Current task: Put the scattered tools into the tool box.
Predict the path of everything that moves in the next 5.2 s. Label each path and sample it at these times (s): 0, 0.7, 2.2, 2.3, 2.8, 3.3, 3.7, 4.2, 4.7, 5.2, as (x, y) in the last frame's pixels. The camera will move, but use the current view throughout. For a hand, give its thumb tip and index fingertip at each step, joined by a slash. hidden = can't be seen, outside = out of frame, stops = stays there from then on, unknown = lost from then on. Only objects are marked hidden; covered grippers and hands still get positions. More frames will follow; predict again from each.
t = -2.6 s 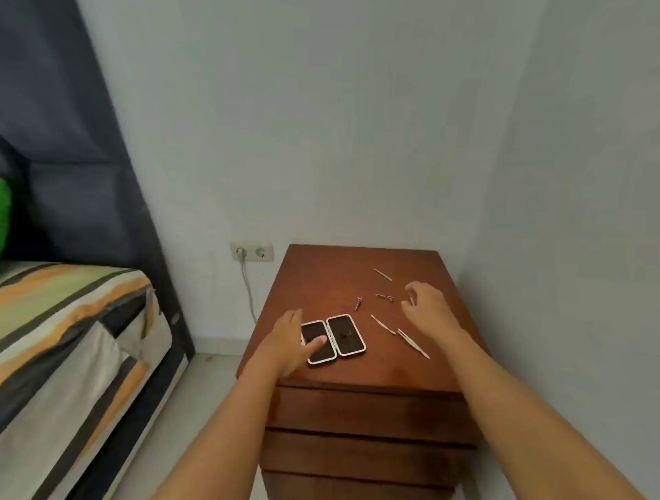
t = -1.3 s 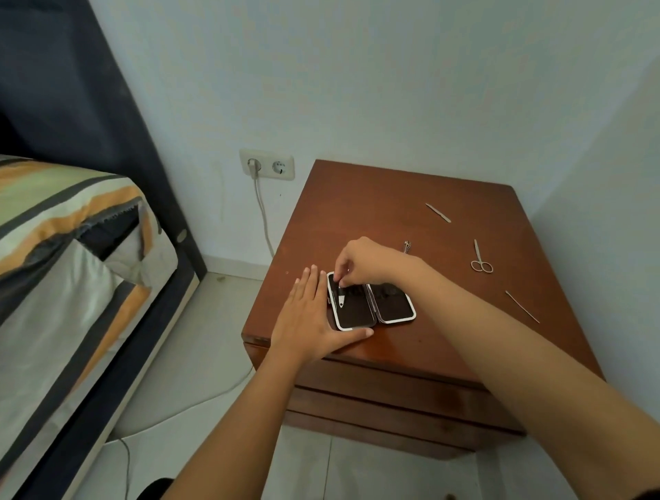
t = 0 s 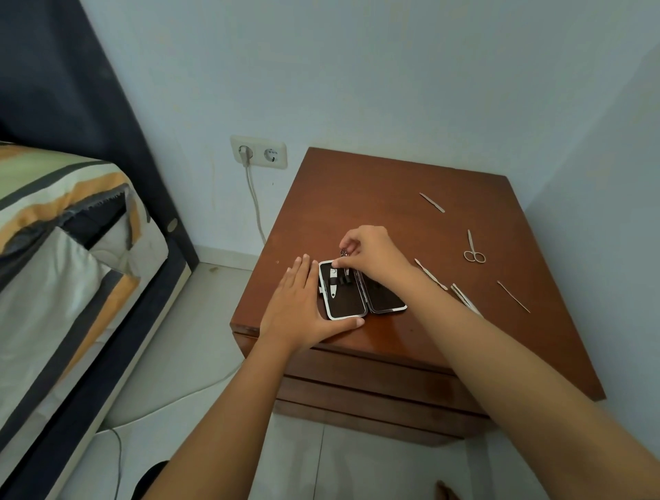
small silver nail clipper: (345, 267) (350, 284) stops
small silver scissors: (472, 248) (472, 248) (366, 306) (361, 308) (351, 301) stops
silver tweezers: (466, 299) (466, 299) (466, 299) (466, 299) (466, 299) (458, 297) (422, 258) (380, 260) (385, 284) (386, 290)
left hand: (363, 318)/(315, 252) (363, 318)/(318, 253) (356, 324)/(328, 263) stops
right hand: (331, 265)/(341, 252) (345, 271)/(341, 266) (380, 315)/(386, 327) (375, 311)/(381, 321) (364, 311)/(361, 306) (444, 291)/(444, 274) (426, 266)/(422, 263) (375, 258)/(375, 238) (382, 295)/(380, 271) (420, 252)/(426, 230)

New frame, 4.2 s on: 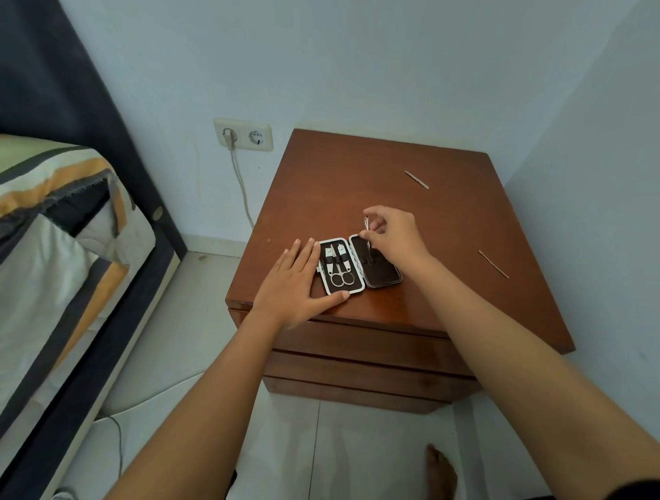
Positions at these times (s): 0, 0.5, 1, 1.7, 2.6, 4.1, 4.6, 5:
silver tweezers: (368, 235) (374, 257) stops
flat metal nail file: (417, 179) (417, 179) (417, 179) (430, 207) (440, 249) (366, 265) stops
silver cuticle pusher: (415, 246) (415, 246) (415, 246) (415, 246) (415, 246) (415, 246) (415, 246) (399, 257)
right hand: (363, 233)/(363, 214) (371, 267)/(368, 245) (405, 226)/(411, 205) (428, 231)/(432, 217) (443, 254)/(442, 259) (373, 289)/(370, 280) (425, 255)/(427, 257) (411, 267)/(409, 268)

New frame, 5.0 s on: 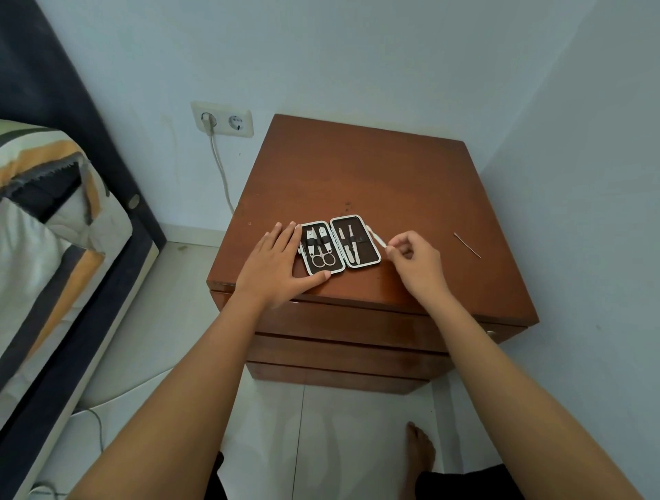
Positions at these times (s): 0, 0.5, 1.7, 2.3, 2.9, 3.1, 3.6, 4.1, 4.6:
silver cuticle pusher: (378, 239) (372, 254) (367, 240) stops
thin metal ear pick: (467, 245) (467, 245) (467, 245) (467, 245) (466, 244) (465, 245) (382, 242) (365, 245) (358, 237)
right hand: (390, 248)/(388, 249) (383, 257)/(377, 261) (360, 248)/(368, 238) (359, 248)/(369, 238) (469, 248)/(475, 244) (463, 250)/(467, 254) (392, 248)/(387, 250) (372, 248)/(365, 248) (358, 251)/(359, 239)

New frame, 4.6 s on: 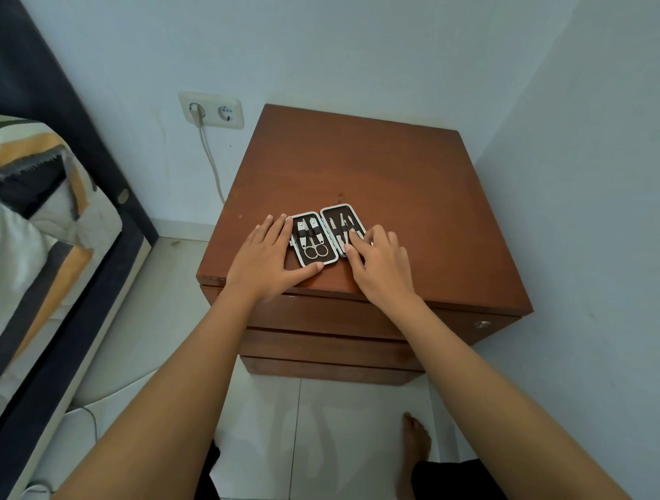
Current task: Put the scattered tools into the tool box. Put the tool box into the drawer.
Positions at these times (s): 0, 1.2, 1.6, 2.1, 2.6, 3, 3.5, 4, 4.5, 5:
checkered manicure case: (330, 235) (339, 249) (341, 256) (339, 251) (342, 252) (342, 252) (342, 252) (342, 252) (342, 252) (335, 252)
wooden drawer with lock: (353, 315) (353, 315) (353, 315) (353, 315) (353, 315) (353, 315) (354, 346) (355, 449) (355, 454) (355, 454)
left hand: (320, 264)/(289, 214) (337, 279)/(307, 245) (339, 266)/(318, 249) (320, 254)/(302, 232) (282, 264)/(268, 244) (217, 285)/(182, 272) (208, 321)/(180, 304) (161, 471)/(127, 438) (240, 359)/(207, 316) (287, 257)/(270, 224)
right hand: (351, 243)/(352, 230) (380, 222)/(371, 222) (367, 267)/(361, 253) (365, 257)/(366, 239) (417, 275)/(420, 259) (509, 323)/(526, 311) (521, 355)/(540, 342) outside/(595, 477) (492, 387)/(500, 357) (325, 266)/(327, 221)

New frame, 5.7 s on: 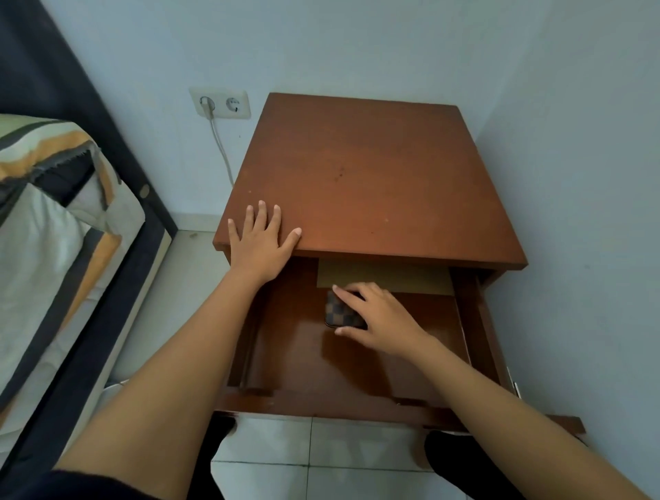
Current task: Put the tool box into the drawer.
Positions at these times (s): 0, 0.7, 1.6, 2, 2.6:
checkered manicure case: (352, 310) (376, 357) (382, 335) hidden hidden
wooden drawer with lock: (366, 397) (366, 397) (364, 363) (362, 305) (362, 281)
left hand: (297, 227)/(275, 203) (321, 319)/(303, 284) (320, 367)/(320, 347) (324, 297)/(322, 278) (328, 263)/(320, 229)
right hand: (335, 328)/(334, 282) (375, 360)/(372, 337) (396, 372)/(386, 359) (392, 299)/(390, 276) (397, 271)/(393, 238)

